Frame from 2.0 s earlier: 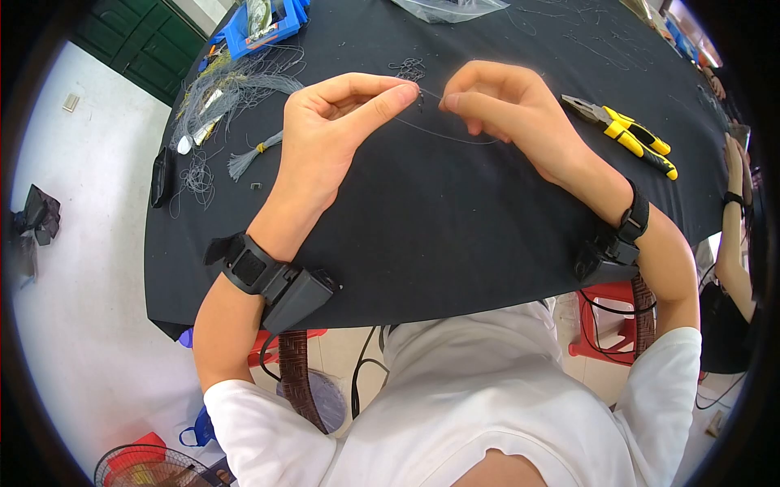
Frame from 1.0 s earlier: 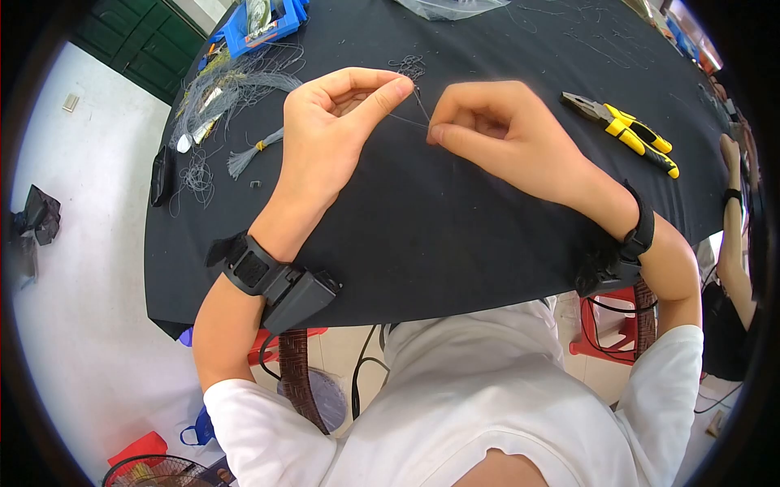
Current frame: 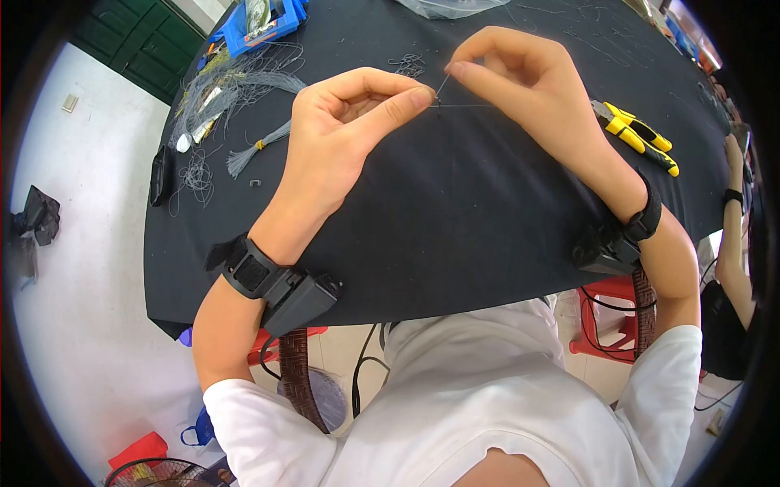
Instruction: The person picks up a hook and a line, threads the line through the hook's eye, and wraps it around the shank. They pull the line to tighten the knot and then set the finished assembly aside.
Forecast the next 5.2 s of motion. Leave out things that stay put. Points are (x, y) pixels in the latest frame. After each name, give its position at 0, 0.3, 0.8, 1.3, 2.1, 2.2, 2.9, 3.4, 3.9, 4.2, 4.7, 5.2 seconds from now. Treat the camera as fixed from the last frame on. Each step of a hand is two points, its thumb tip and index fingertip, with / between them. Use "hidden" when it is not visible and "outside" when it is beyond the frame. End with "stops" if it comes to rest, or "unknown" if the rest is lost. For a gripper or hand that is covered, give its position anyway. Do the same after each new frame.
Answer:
small dark fishing hook: (438, 102) (437, 103) (444, 102) (428, 92) (446, 110) (444, 109) (432, 96) (457, 116) (451, 112) (449, 105) (431, 93) (429, 97)
thin gray fishing line strand: (461, 105) (461, 122) (469, 125) (438, 103) (449, 122) (461, 135) (430, 108) (462, 98) (462, 115) (463, 120) (457, 131) (429, 113)
left hand: (418, 101)/(424, 88) (416, 99)/(422, 87) (423, 106)/(429, 91) (410, 92)/(415, 80) (424, 105)/(430, 92) (423, 103)/(432, 92) (417, 92)/(421, 80) (433, 118)/(444, 104) (427, 106)/(432, 88) (426, 103)/(432, 85) (408, 91)/(416, 78) (409, 92)/(413, 81)
right hand: (464, 74)/(463, 70) (464, 66)/(455, 68) (470, 61)/(457, 62) (462, 96)/(457, 86) (453, 94)/(449, 101) (451, 103)/(446, 113) (460, 126)/(454, 115) (466, 76)/(461, 63) (451, 93)/(454, 93) (453, 91)/(452, 94) (472, 109)/(465, 104) (454, 118)/(458, 106)

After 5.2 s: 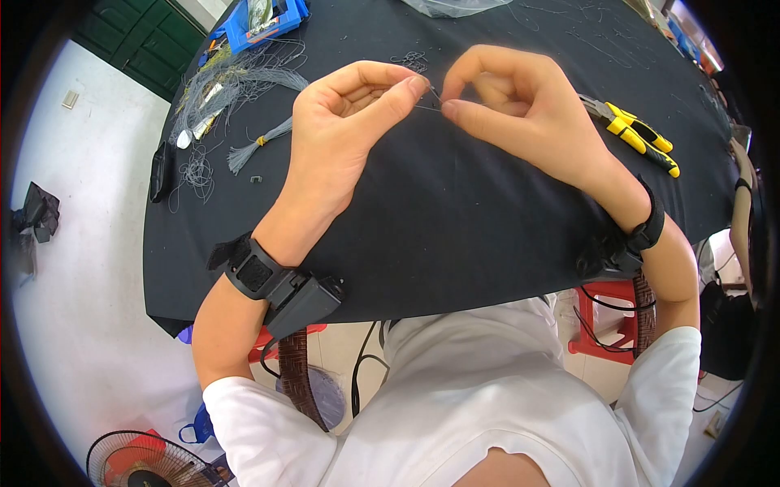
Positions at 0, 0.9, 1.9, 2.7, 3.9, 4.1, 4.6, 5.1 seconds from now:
thin gray fishing line strand: (433, 108) (449, 115) (428, 108) (455, 158) (458, 133) (432, 108) (440, 110) (460, 104)
left hand: (412, 88)/(417, 76) (423, 96)/(439, 86) (407, 82)/(414, 73) (413, 87)/(427, 80) (412, 86)/(418, 81) (410, 85)/(416, 78) (416, 90)/(421, 80) (422, 95)/(430, 84)
right hand: (457, 114)/(461, 102) (469, 109)/(468, 90) (454, 111)/(454, 104) (438, 123)/(427, 127) (456, 99)/(450, 100) (461, 101)/(459, 90) (461, 99)/(455, 84) unknown

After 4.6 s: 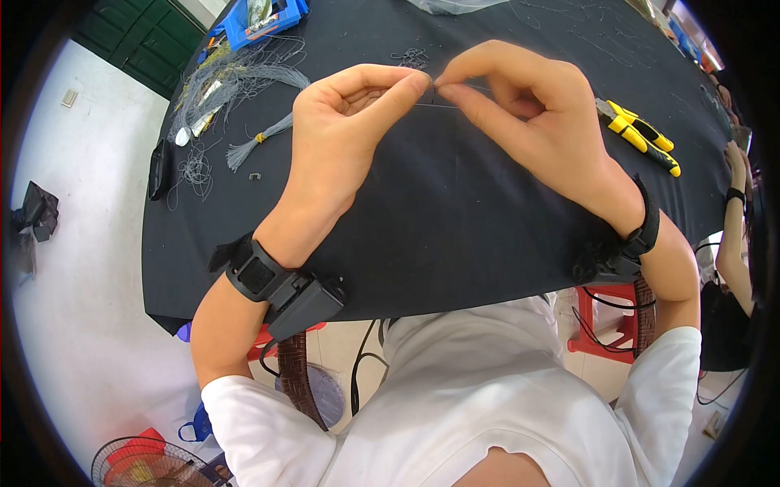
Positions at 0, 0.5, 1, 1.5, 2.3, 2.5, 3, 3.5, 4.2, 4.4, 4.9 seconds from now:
small dark fishing hook: (434, 89) (445, 90) (453, 99) (434, 79) (471, 118) (465, 113) (432, 80) (472, 116) (436, 92) (461, 116) (457, 104)
thin gray fishing line strand: (441, 106) (462, 100) (454, 119) (426, 121) (478, 106) (469, 108) (428, 107) (481, 102) (429, 114) (463, 105) (453, 111)
left hand: (417, 85)/(422, 76) (423, 91)/(432, 80) (430, 94)/(439, 79) (414, 81)/(421, 67) (445, 111)/(457, 100) (440, 106)/(449, 92) (416, 82)/(417, 70) (448, 113)/(452, 96) (423, 85)/(424, 82) (442, 108)/(444, 100) (440, 95)/(440, 85)

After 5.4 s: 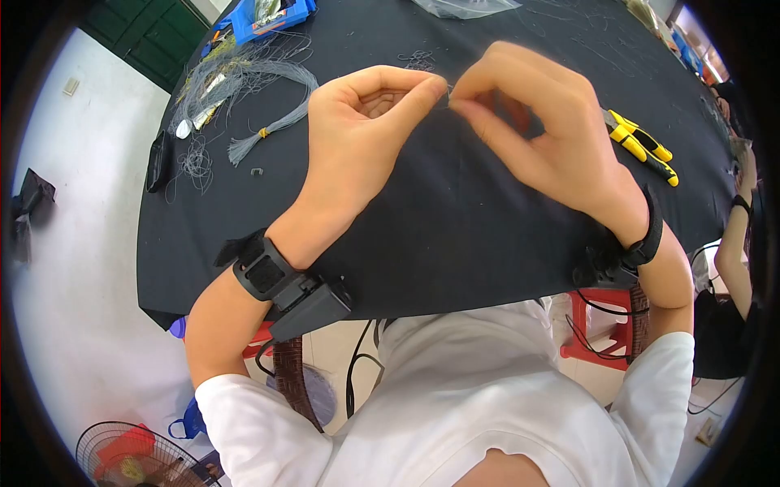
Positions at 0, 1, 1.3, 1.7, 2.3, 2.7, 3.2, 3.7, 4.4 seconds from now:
small dark fishing hook: (450, 97) (451, 103) (451, 104) (438, 91) (432, 93) (426, 85) (441, 93) (429, 76) (456, 93)
thin gray fishing line strand: (445, 107) (448, 119) (446, 115) (450, 127) (431, 143) (404, 152) (412, 149) (422, 125) (462, 101)
left hand: (436, 89)/(439, 84) (439, 84)/(441, 77) (437, 85)/(445, 77) (424, 75)/(433, 70) (423, 76)/(427, 70) (413, 68)/(421, 65) (426, 76)/(436, 78) (414, 73)/(415, 64) (442, 88)/(442, 80)
right hand: (475, 102)/(477, 97) (460, 113)/(457, 117) (454, 110)/(446, 116) (478, 90)/(472, 76) (461, 156)/(459, 143) (480, 147)/(464, 156) (445, 119)/(430, 120) (451, 123)/(447, 120) (488, 84)/(475, 70)

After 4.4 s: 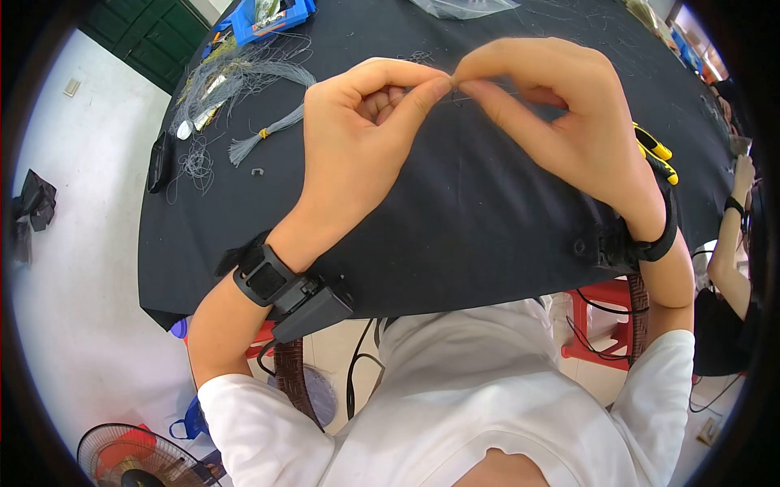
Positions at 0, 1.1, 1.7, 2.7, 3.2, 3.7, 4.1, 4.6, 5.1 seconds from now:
small dark fishing hook: (453, 93) (473, 104) (459, 106) (473, 110) (464, 98) (455, 105) (424, 85) stops
thin gray fishing line strand: (459, 100) (483, 103) (466, 134) (484, 100) (465, 109) (468, 126) (448, 93) (453, 114) (428, 110)
left hand: (440, 88)/(439, 79) (451, 104)/(458, 90) (441, 87)/(452, 81) (453, 108)/(457, 93) (447, 98)/(451, 85) (446, 86)/(451, 82) (418, 69)/(426, 70) (419, 70)/(427, 72) (411, 67)/(420, 65)
right hand: (484, 83)/(471, 69) (477, 83)/(476, 85) (454, 113)/(444, 124) (487, 66)/(481, 53) (470, 89)/(472, 89) (458, 110)/(448, 119) (476, 83)/(457, 54) (467, 95)/(475, 83) (451, 136)/(455, 129)

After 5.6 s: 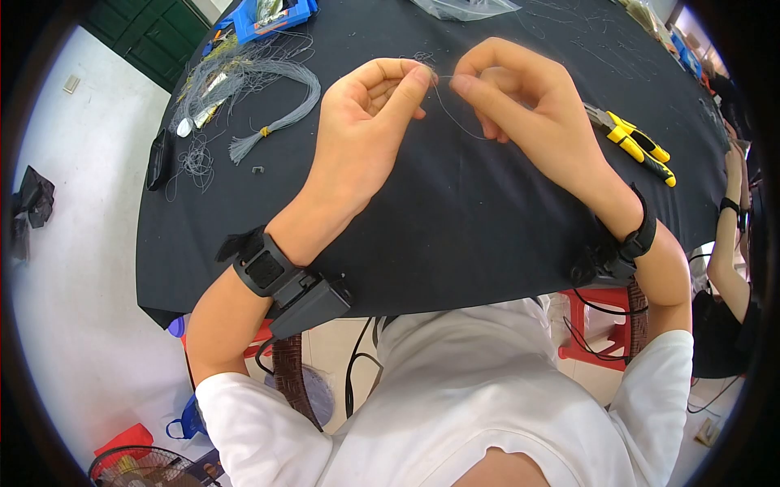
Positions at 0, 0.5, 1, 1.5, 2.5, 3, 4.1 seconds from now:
small dark fishing hook: (435, 83) (422, 75) (416, 69) (436, 72) (458, 95) (512, 130) (638, 211)
thin gray fishing line strand: (457, 123) (407, 154) (403, 161) (414, 162) (448, 88) (436, 78) (501, 91)
left hand: (430, 76)/(434, 74) (414, 70)/(423, 69) (408, 64)/(424, 71) (427, 64)/(438, 70) (424, 81)/(427, 66) (349, 47)/(345, 37) (316, 31)/(306, 22)
right hand: (462, 91)/(461, 91) (463, 210)/(468, 202) (451, 198)/(446, 186) (470, 83)/(453, 86) (472, 102)/(470, 109) (531, 130)/(520, 145) (644, 222)/(647, 226)

